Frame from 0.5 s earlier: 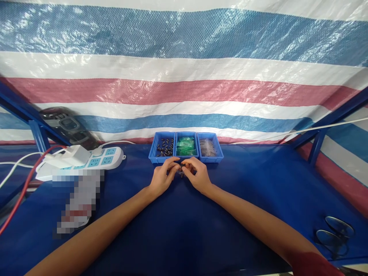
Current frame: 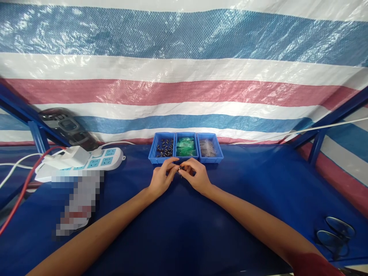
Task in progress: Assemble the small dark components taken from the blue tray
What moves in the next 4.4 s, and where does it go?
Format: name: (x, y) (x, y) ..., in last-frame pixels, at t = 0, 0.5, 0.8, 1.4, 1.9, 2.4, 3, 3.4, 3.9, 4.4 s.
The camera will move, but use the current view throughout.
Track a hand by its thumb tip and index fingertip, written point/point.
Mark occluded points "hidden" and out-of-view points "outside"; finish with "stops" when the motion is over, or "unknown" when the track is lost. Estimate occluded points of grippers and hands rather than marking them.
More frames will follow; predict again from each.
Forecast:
small dark component: (180, 167) (180, 165) (183, 162) (187, 160) (184, 161) stops
right hand: (180, 171)/(180, 169) (182, 168)/(180, 167) (186, 164)/(184, 163) (189, 159)/(188, 160) (186, 164)/(184, 163) (186, 164)/(183, 164) stops

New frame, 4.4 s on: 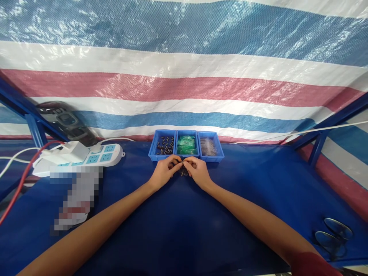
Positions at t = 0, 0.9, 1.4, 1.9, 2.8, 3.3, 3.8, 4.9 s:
right hand: (185, 162)/(183, 164) (186, 160)/(188, 171) (186, 162)/(185, 164) (185, 163)/(184, 162) (186, 162)/(184, 164) (182, 167)/(181, 166) (187, 160)/(185, 166) (185, 163)/(184, 162)

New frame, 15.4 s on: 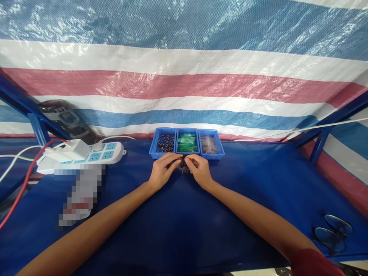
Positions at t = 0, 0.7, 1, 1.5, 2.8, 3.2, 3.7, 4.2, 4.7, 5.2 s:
small dark component: (184, 157) (181, 160) (183, 159) (182, 163) (181, 161) (184, 160) (183, 158) (180, 164) (184, 159) hidden
left hand: (180, 161)/(183, 157) (178, 161)/(181, 158) (181, 163)/(182, 158) (180, 161)/(180, 163) (177, 161)/(180, 156) (181, 164)/(183, 160) (179, 163)/(181, 157) (178, 162)/(178, 157) (178, 158)/(179, 157) (162, 140)/(164, 139)
right hand: (187, 159)/(184, 162) (183, 164)/(181, 162) (184, 162)/(184, 161) (183, 164)/(182, 162) (184, 163)/(182, 163) (186, 161)/(183, 164) (186, 161)/(184, 160) (180, 166)/(179, 164) (187, 158)/(182, 164) (187, 158)/(181, 162)

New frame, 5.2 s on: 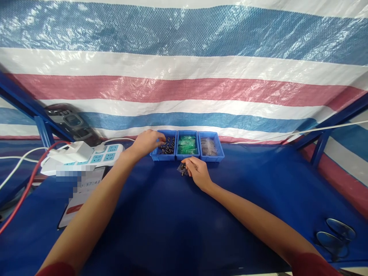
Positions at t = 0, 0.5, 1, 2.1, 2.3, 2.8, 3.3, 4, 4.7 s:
small dark component: hidden hidden hidden (176, 145) (177, 160) (178, 161) (184, 165) stops
left hand: (163, 142)/(165, 142) (161, 146)/(165, 147) (160, 146)/(164, 148) (176, 147)/(176, 148) (178, 162)/(178, 163) (178, 162)/(178, 164) (183, 167)/(184, 164) (182, 166)/(183, 162) (180, 165)/(181, 162)

